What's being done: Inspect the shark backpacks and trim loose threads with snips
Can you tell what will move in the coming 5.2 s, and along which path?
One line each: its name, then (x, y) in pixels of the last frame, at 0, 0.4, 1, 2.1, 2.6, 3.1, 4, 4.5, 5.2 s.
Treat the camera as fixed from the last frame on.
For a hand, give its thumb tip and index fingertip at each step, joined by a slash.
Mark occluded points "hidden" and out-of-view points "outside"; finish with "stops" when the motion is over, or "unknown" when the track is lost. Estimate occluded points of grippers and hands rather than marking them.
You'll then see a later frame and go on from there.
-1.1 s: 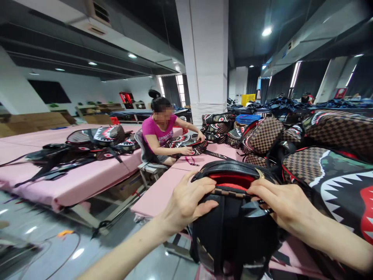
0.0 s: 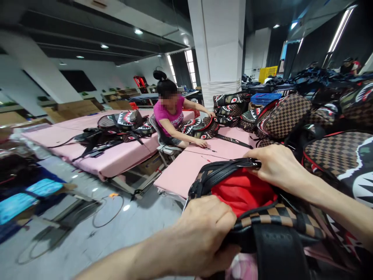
checkered and camo shark backpack: (254, 214) (255, 203) (253, 208) (254, 208) (250, 196) (246, 188) (253, 225) (249, 234) (250, 233)
small black thread snips: (253, 164) (341, 145) (294, 184) (296, 189) (295, 189) (279, 172) (240, 235) (234, 234) (312, 212)
left hand: (235, 246)/(235, 231) (264, 164)/(250, 168) (254, 149)/(244, 162) (234, 185)/(233, 183) (230, 190)/(225, 197) (221, 193)/(213, 175) (216, 224)/(214, 225) (212, 234)/(213, 233) (237, 209)/(233, 196)
right hand: (250, 164)/(245, 162) (298, 151)/(290, 150) (270, 185)/(266, 185) (274, 188)/(279, 193) (271, 185)/(271, 184) (261, 171)/(265, 173) (242, 240)/(240, 232) (239, 236)/(237, 227) (304, 213)/(296, 209)

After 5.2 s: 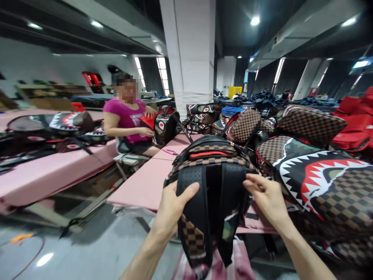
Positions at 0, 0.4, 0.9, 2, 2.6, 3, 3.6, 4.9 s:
checkered and camo shark backpack: (210, 202) (213, 192) (225, 195) (216, 206) (212, 208) (210, 210) (209, 211) (206, 210)
small black thread snips: (249, 180) (244, 188) (299, 181) (226, 181) (214, 189) (209, 187) (206, 185) (201, 187)
left hand: (199, 182)/(198, 179) (200, 187)/(197, 185) (204, 167)/(207, 168) (212, 183)/(213, 187) (199, 204)/(197, 205) (195, 201)/(194, 204) stops
right hand: (245, 181)/(242, 182) (230, 186)/(240, 195) (260, 176)/(257, 176) (221, 183)/(225, 187) (212, 192)/(211, 189) (208, 188)/(207, 188) (206, 185)/(206, 186) (202, 187)/(201, 187)

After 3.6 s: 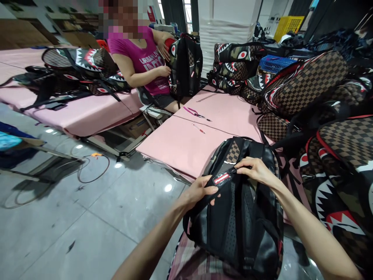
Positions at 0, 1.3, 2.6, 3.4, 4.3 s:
checkered and camo shark backpack: (238, 207) (236, 208) (237, 205) (236, 214) (238, 215)
small black thread snips: (235, 170) (230, 173) (236, 165) (230, 182) (261, 189)
left hand: (220, 191)/(220, 190) (223, 192)/(222, 192) (218, 185)/(221, 184) (238, 204)/(238, 187) (263, 206)/(259, 190)
right hand: (236, 170)/(234, 170) (232, 175)/(230, 173) (238, 168)/(235, 164) (239, 179)/(236, 173) (269, 194)/(265, 185)

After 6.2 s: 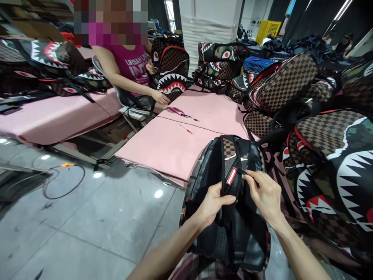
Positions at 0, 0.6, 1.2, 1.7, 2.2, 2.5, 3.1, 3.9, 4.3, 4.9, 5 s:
checkered and camo shark backpack: (227, 202) (228, 199) (229, 196) (229, 197) (228, 198) (229, 197) (232, 195) (232, 196) (230, 199) (230, 205) (233, 202)
small black thread snips: (244, 173) (239, 171) (273, 177) (246, 202) (251, 214) (256, 220) (273, 198) (252, 206) (251, 205) (255, 184) (253, 180)
left hand: (238, 201)/(238, 189) (233, 201)/(232, 190) (226, 206)/(224, 198) (222, 217)/(220, 207) (225, 234)/(223, 219) (238, 224)/(235, 214) (237, 223)/(233, 212) (236, 222)/(232, 212) (236, 222)/(233, 213) (216, 222)/(208, 202) (209, 211)/(201, 188)
right hand: (246, 176)/(245, 173) (249, 170)/(247, 169) (266, 178)/(265, 171) (238, 206)/(246, 213) (239, 222)/(244, 222) (247, 215)/(247, 217) (257, 200)/(254, 203) (254, 207)/(252, 206) (254, 207)/(252, 205) (246, 185)/(245, 183) (245, 180)/(246, 180)

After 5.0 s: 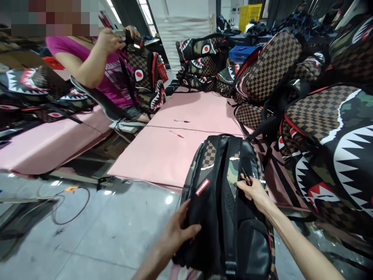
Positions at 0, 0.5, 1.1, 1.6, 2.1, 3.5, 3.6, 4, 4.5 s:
checkered and camo shark backpack: (226, 206) (224, 172) (225, 165) (225, 161) stops
small black thread snips: (247, 178) (254, 127) (232, 121) (234, 123) (233, 128) (235, 125) (235, 127) (233, 128) (232, 129)
left hand: (200, 222)/(192, 196) (186, 120)/(184, 110) (220, 135)/(223, 133) (220, 131)/(221, 132) (219, 131)/(220, 130) (203, 128)/(201, 129) (196, 134)/(196, 134) (225, 129)/(226, 130) (223, 129)/(223, 131)
right hand: (237, 180)/(240, 179) (246, 130)/(247, 128) (226, 123)/(226, 125) (230, 124)/(229, 126) (232, 129)/(232, 129) (234, 127)/(233, 127) (234, 128)/(233, 128) (234, 128)/(234, 128) (231, 130)/(229, 128)

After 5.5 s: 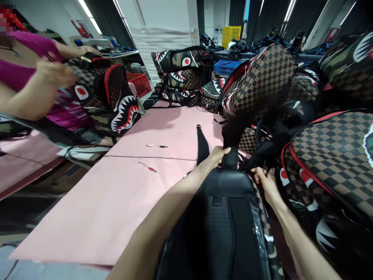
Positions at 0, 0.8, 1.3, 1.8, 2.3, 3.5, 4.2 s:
checkered and camo shark backpack: hidden (220, 210) (219, 241) outside outside (222, 247) outside
small black thread snips: hidden (252, 138) (259, 157) (273, 170) (284, 146) (298, 195) (343, 206)

